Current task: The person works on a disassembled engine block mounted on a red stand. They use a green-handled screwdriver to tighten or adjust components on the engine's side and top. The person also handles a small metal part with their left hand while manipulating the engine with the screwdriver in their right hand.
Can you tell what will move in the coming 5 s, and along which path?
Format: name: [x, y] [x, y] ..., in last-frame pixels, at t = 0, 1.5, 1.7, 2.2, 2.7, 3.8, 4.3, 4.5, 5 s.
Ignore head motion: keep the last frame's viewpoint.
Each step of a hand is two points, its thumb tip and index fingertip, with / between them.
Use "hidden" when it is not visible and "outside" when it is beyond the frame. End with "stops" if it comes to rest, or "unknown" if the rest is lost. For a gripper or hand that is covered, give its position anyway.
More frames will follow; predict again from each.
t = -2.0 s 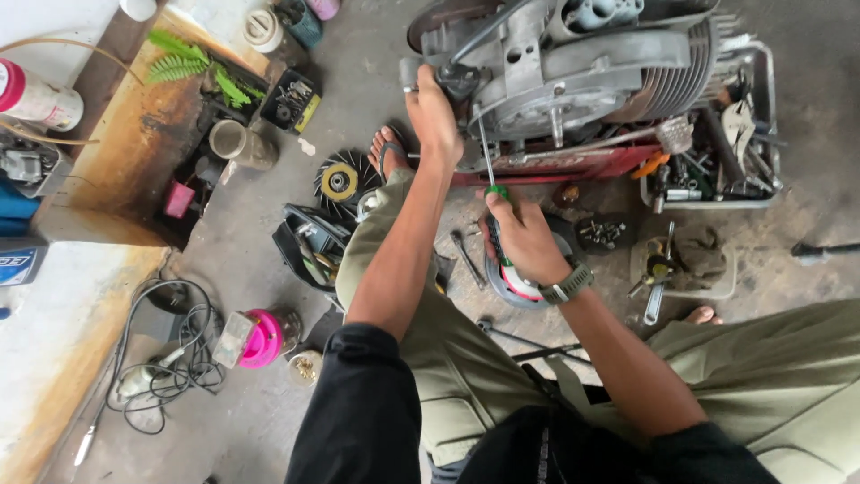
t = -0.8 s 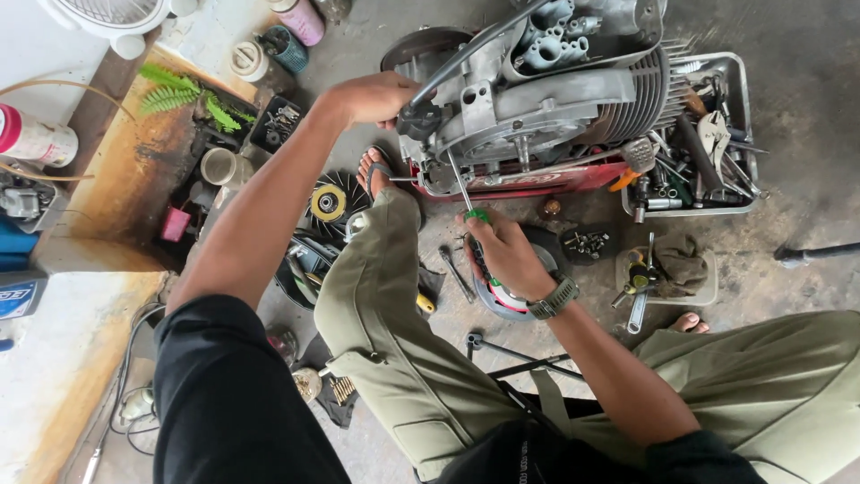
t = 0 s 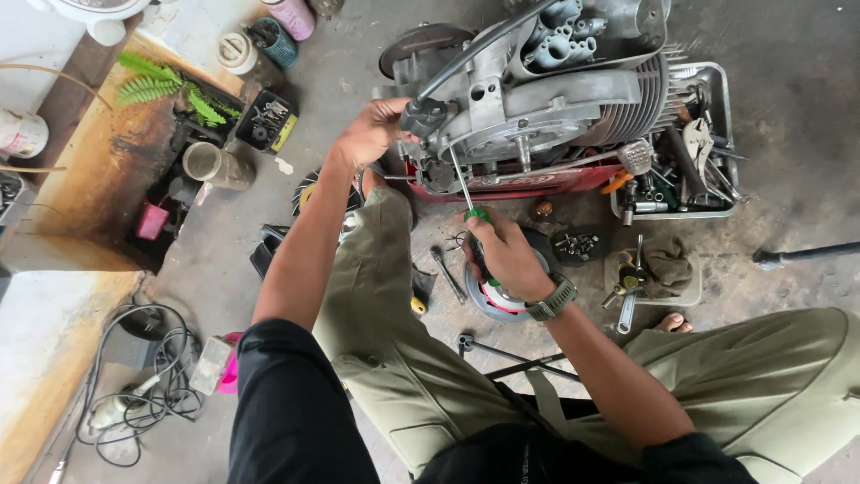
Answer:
left hand: [420, 130]/[434, 109] [408, 76]/[423, 87] [405, 76]/[419, 85] [417, 73]/[415, 82] [414, 77]/[425, 83] [427, 90]/[410, 107] [412, 85]/[429, 84] [414, 92]/[430, 95] [444, 87]/[423, 111]
right hand: [470, 211]/[464, 242] [473, 219]/[453, 222] [472, 220]/[454, 222] [471, 221]/[452, 225] [479, 216]/[448, 225] [475, 218]/[450, 230] [470, 219]/[444, 221] [466, 227]/[455, 231] [463, 222]/[462, 238]

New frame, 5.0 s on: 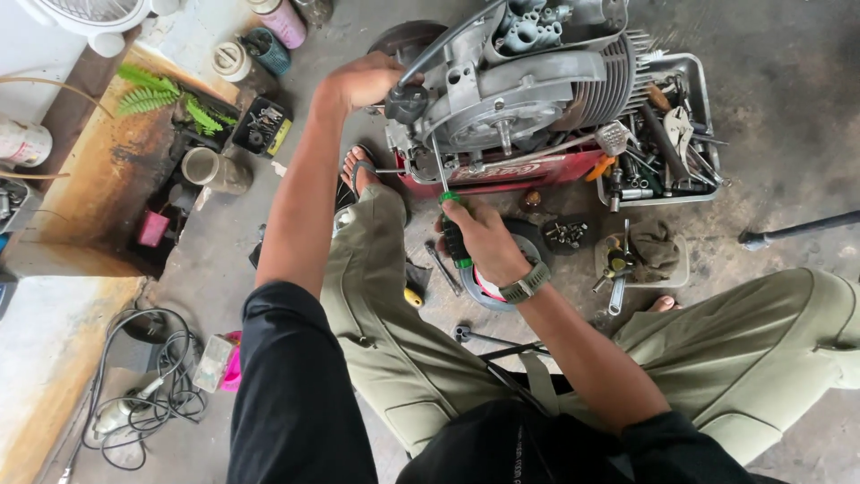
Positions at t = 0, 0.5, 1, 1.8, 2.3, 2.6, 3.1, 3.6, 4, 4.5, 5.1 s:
left hand: [424, 77]/[406, 101] [425, 78]/[400, 99] [424, 76]/[395, 97] [407, 63]/[423, 79] [424, 106]/[437, 84] [426, 107]/[437, 80] [424, 109]/[424, 88] [393, 71]/[407, 72] [397, 100]/[412, 84] [387, 115]/[423, 93] [389, 114]/[424, 91]
right hand: [446, 201]/[446, 216] [442, 200]/[448, 218] [458, 203]/[437, 211] [461, 196]/[441, 203] [461, 205]/[431, 210] [461, 205]/[432, 210] [458, 201]/[438, 215] [453, 200]/[437, 213] [454, 200]/[438, 212] [456, 201]/[438, 212] [464, 199]/[435, 211]

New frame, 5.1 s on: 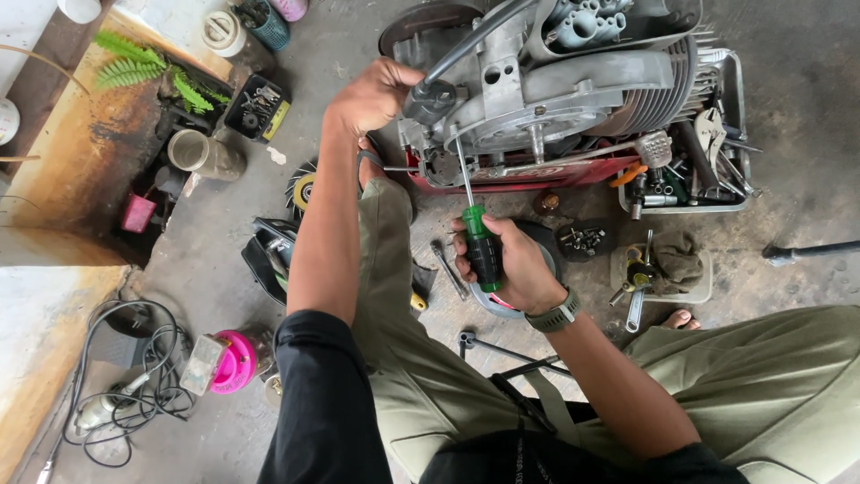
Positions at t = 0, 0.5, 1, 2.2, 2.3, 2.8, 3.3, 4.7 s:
left hand: [401, 110]/[443, 85] [410, 108]/[448, 84] [413, 99]/[443, 82] [413, 107]/[447, 87] [404, 107]/[445, 90] [404, 109]/[445, 92] [409, 107]/[447, 91] [420, 74]/[429, 78]

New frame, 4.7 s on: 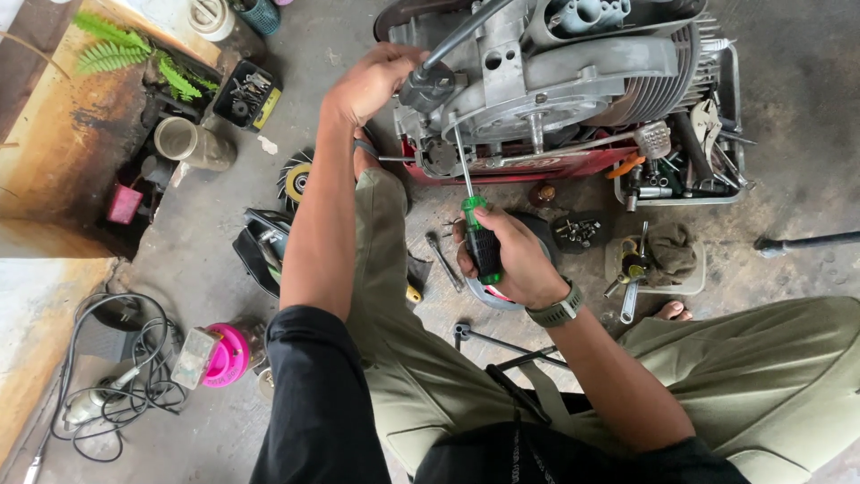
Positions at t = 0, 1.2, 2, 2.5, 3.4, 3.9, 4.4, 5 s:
small metal wrench: hidden [408, 49] [413, 51] [425, 28] [440, 47] stops
left hand: [418, 62]/[426, 66] [437, 46]/[390, 78] [433, 54]/[398, 84] [408, 65]/[415, 73] [437, 78]/[427, 83] [428, 79]/[434, 86] [436, 78]/[416, 81] [443, 85]/[440, 88]

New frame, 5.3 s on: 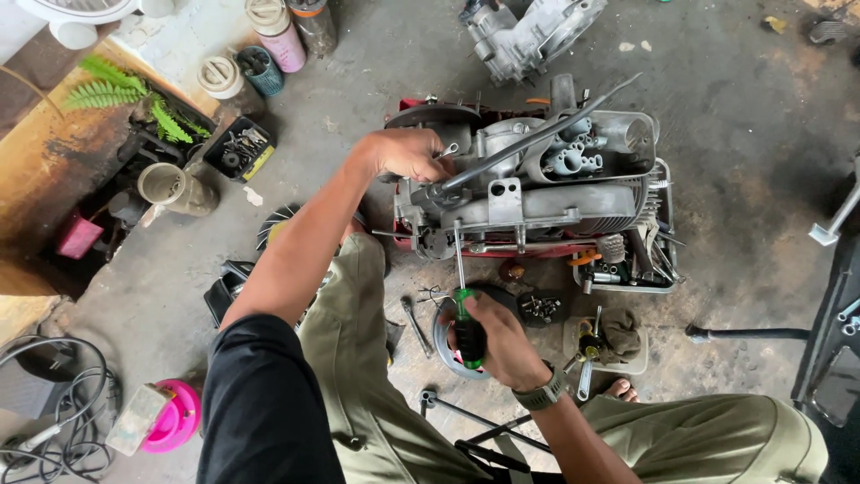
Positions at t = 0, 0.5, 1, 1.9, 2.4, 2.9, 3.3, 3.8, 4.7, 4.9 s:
small metal wrench: [446, 152] [447, 152] [447, 152] [448, 147] [420, 159] [402, 171] [407, 166] stops
left hand: [445, 185]/[437, 187] [446, 185]/[433, 187] [450, 182]/[435, 186] [451, 180]/[437, 182] [430, 164]/[429, 172] [418, 168]/[422, 179] [412, 162]/[415, 165] [414, 162]/[421, 172] stops
right hand: [467, 301]/[449, 303] [459, 302]/[447, 306] [459, 303]/[444, 306] [458, 311]/[452, 306] [472, 311]/[452, 292] [467, 280]/[471, 236] [457, 265]/[464, 225] [462, 264]/[461, 225] [454, 257]/[447, 262] [451, 258]/[446, 264]

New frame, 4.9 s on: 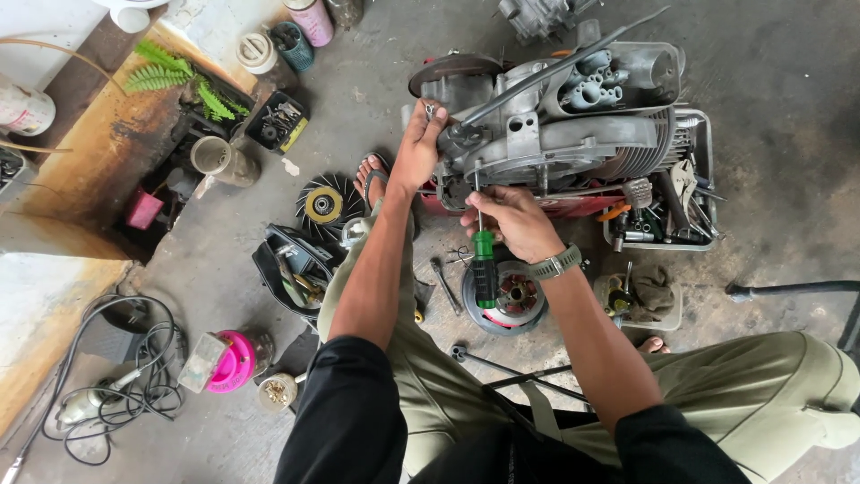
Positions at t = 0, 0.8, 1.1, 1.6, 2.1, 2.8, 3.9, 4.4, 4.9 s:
left hand: [439, 108]/[445, 120] [442, 108]/[448, 119] [440, 108]/[447, 120] [439, 111]/[446, 123] [437, 114]/[443, 123] [438, 113]/[447, 123] [431, 126]/[440, 133] stops
right hand: [471, 195]/[466, 203] [473, 223]/[461, 212] [476, 244]/[457, 200] [477, 246]/[460, 188] [491, 246]/[471, 217] [496, 241]/[470, 236] [491, 254]/[476, 250] [486, 261]/[481, 252] [482, 260]/[469, 256]

